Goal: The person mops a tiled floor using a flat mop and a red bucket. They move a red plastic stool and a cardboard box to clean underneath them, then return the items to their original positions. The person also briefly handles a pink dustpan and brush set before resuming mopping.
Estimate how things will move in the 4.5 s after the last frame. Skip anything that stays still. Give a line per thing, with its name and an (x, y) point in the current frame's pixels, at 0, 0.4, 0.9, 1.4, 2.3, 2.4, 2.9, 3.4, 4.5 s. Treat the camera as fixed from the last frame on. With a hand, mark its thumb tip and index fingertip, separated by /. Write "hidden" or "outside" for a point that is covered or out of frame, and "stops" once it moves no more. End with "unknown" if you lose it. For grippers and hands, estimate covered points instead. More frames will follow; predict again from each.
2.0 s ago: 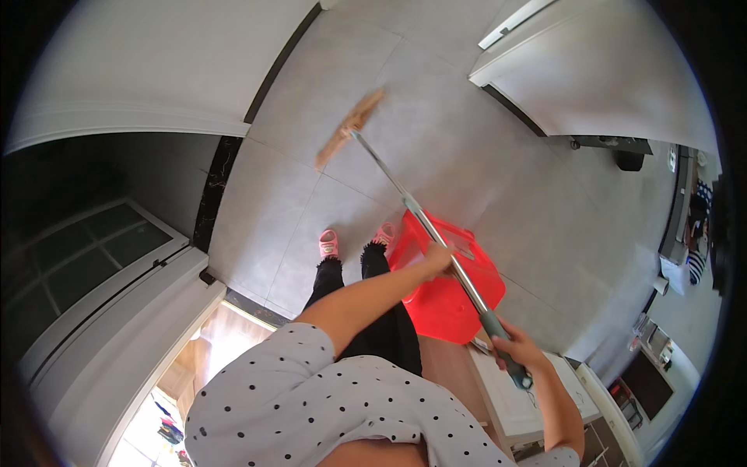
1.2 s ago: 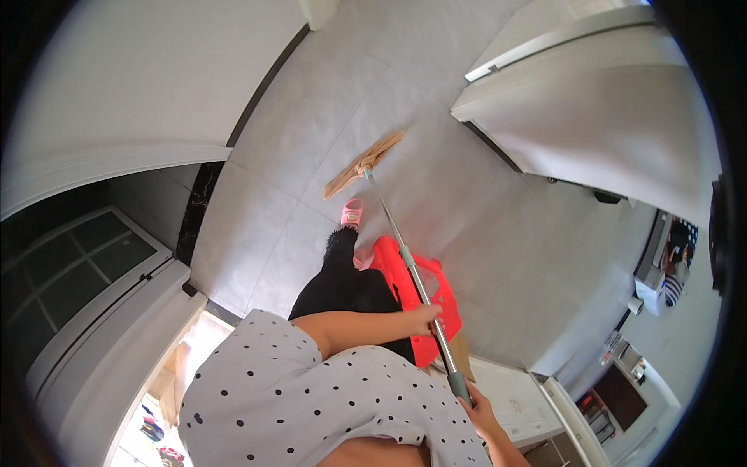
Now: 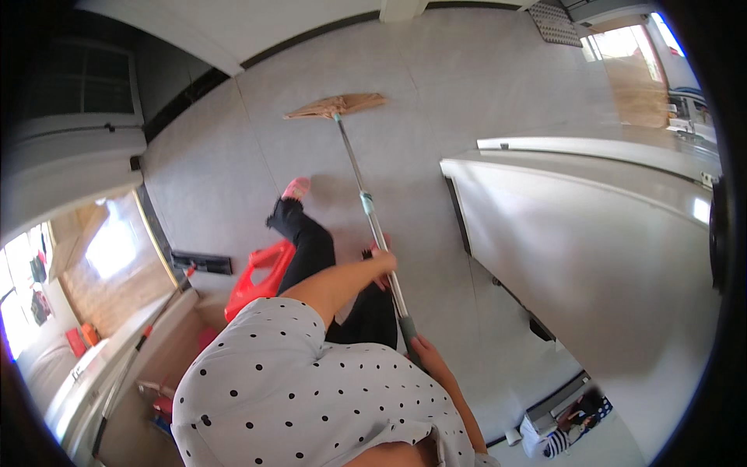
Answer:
flat mop with tan pad and teal grip: (366, 202) (412, 261) (415, 212) (419, 233) (433, 242) (428, 250) (424, 275) (422, 258) (397, 281)
left hand: (396, 270)/(390, 278) (434, 316)/(429, 324) (424, 281)/(415, 273) (419, 300)/(417, 286) (437, 283)/(426, 282) (433, 293)/(422, 291) (433, 328)/(422, 323) (425, 298)/(418, 296) (417, 320)/(412, 327)
right hand: (413, 338)/(406, 335) (454, 392)/(451, 383) (423, 351)/(427, 340) (422, 370)/(431, 356) (437, 358)/(440, 345) (432, 366)/(436, 352) (432, 403)/(440, 389) (418, 385)/(422, 371) (431, 399)/(439, 382)

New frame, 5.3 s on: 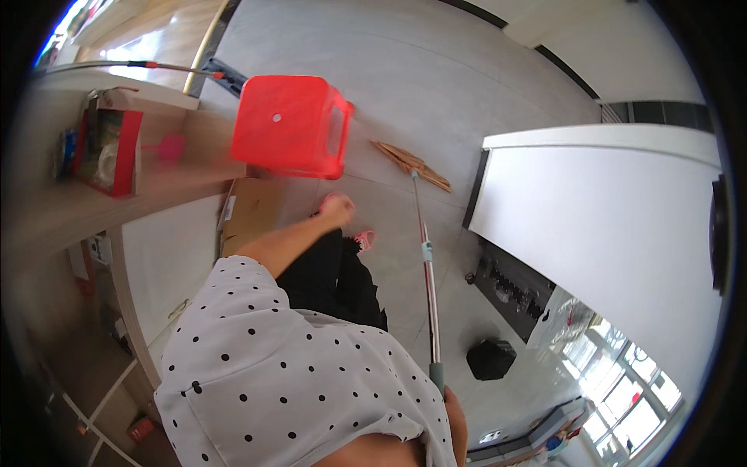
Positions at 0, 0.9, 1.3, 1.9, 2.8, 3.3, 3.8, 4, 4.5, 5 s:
flat mop with tan pad and teal grip: (427, 251) (435, 224) (438, 228) (448, 225) (463, 191) (468, 183) (470, 175) (454, 181) (374, 127) (328, 55)
red plastic stool: (289, 126) (289, 135) (286, 146) (306, 100) outside outside stops
flat mop with black head and orange trim: (148, 64) (148, 64) (148, 64) (148, 64) (148, 64) (148, 64) (148, 64) (148, 64) (148, 64) (143, 81)
left hand: (352, 211)/(352, 211) (292, 139)/(282, 132) (283, 154)/(269, 147) (308, 81)/(297, 75) outside (416, 11)/(419, 9) (401, 62)/(407, 64) (371, 122)/(374, 126) (340, 104)/(344, 106) (116, 70)/(109, 95)
right hand: (429, 394)/(430, 391) (455, 335)/(460, 342) (451, 330)/(456, 338) (454, 318)/(458, 320) (493, 271)/(497, 275) (504, 253)/(507, 260) (501, 261)/(505, 273) (483, 282)/(488, 291) (459, 210)/(472, 212) (392, 96)/(402, 98)

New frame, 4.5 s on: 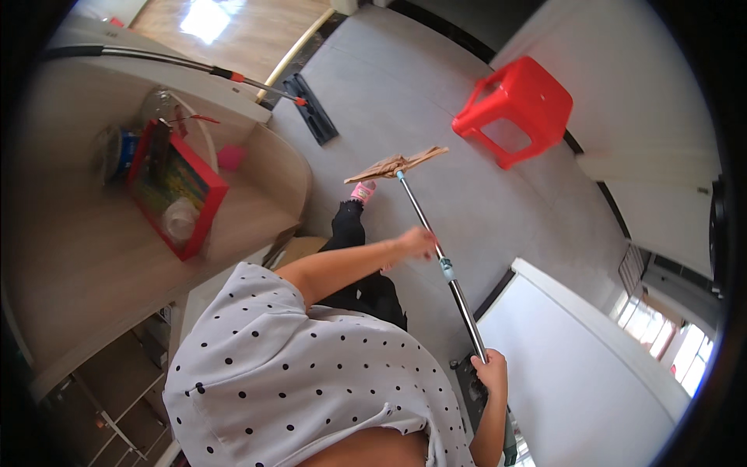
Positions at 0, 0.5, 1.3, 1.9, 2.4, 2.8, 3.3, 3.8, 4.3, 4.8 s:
flat mop with tan pad and teal grip: (447, 269) (440, 189) (469, 150) (459, 111) (451, 102) (448, 97) (450, 67) (391, 50) (346, 55) (288, 48)
flat mop with black head and orange trim: (232, 76) (237, 71) outside outside outside stops
left hand: (432, 244)/(432, 242) (216, 57)/(199, 80) outside outside outside outside (358, 33)/(364, 34) (421, 71)/(423, 74) (382, 70)/(384, 73) (328, 54)/(332, 54)
right hand: (475, 360)/(482, 363) (476, 279)/(481, 284) (522, 215)/(527, 219) (513, 163)/(517, 167) (497, 144)/(505, 149) (494, 135)/(500, 144) (515, 94)/(523, 96) (474, 65)/(474, 52) (481, 37)/(462, 21) outside

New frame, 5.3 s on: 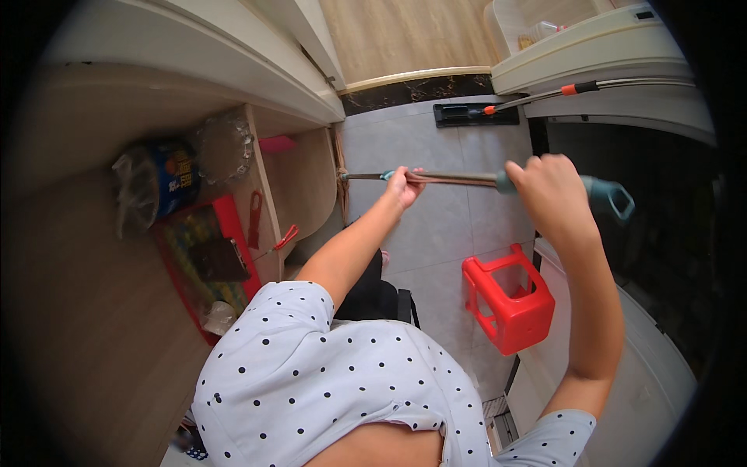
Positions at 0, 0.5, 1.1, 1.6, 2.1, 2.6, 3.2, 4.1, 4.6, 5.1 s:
flat mop with tan pad and teal grip: (390, 176) (424, 181) (446, 224) (445, 240) (398, 315) (403, 267) (398, 295) (381, 351) (425, 306) (426, 326)
left hand: (410, 170)/(414, 170) (443, 183)/(453, 191) (461, 235)/(458, 241) (470, 259)/(467, 262) (397, 340)/(389, 328) (390, 304)/(383, 295) (381, 340)/(376, 331) (369, 381)/(362, 369) (401, 322)/(396, 315) (397, 351)/(392, 338)
right hand: (534, 184)/(529, 179) (565, 228)/(556, 221) (538, 336)/(539, 309) (516, 354)/(531, 330) (381, 420)/(391, 411) (379, 397)/(374, 387) (374, 408)/(364, 415) (352, 449)/(353, 440) (380, 407)/(370, 403) (365, 427)/(352, 422)

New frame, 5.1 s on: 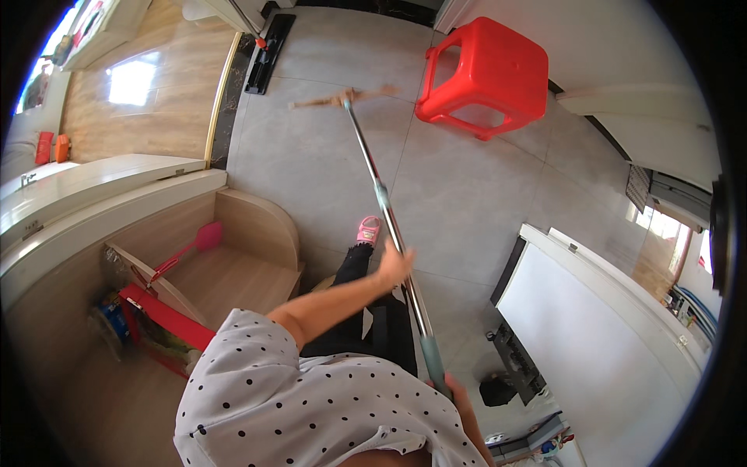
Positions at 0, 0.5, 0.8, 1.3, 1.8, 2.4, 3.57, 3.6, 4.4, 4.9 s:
flat mop with tan pad and teal grip: (382, 194) (359, 156) (368, 247) (443, 343) (386, 337) (358, 279) (406, 280) (410, 287) (446, 386) (442, 336)
left hand: (411, 249)/(396, 243) (371, 199)/(371, 205) (387, 286)/(387, 295) (462, 372)/(459, 382) (434, 307)/(443, 317) (411, 251)/(422, 260) (422, 311)/(416, 316) (423, 319)/(417, 324) (446, 420)/(445, 421) (435, 356)/(435, 358)
right hand: (448, 370)/(429, 376) (399, 293)/(399, 278) (429, 365)/(428, 352) (480, 445)/(486, 431) (523, 411)/(526, 380) (499, 321)/(497, 295) (432, 387)/(435, 372) (434, 394)/(437, 379) outside/(438, 465) (431, 434)/(434, 423)

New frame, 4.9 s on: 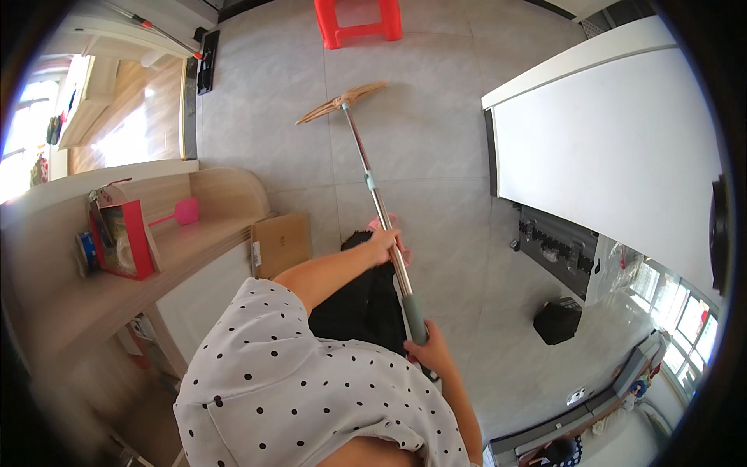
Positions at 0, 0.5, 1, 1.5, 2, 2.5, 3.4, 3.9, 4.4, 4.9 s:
flat mop with tan pad and teal grip: (371, 181) (378, 198) (376, 214) (402, 235) (411, 168) (423, 311) (449, 231) (450, 308) (468, 288) (457, 298)
left hand: (399, 234)/(399, 236) (405, 249)/(403, 253) (390, 278)/(383, 280) (415, 288)/(407, 287) (415, 218)/(408, 220) (413, 357)/(407, 359) (433, 267)/(427, 277) (429, 353)/(422, 355) (470, 344)/(464, 345) (458, 339)/(452, 343)
right hand: (410, 344)/(417, 328) (417, 355)/(431, 332) (397, 364)/(400, 346) (420, 390)/(421, 374) (413, 302)/(405, 303) (394, 428)/(386, 429) (417, 353)/(410, 350) (399, 425)/(392, 423) (447, 436)/(438, 425) (427, 422)/(424, 422)

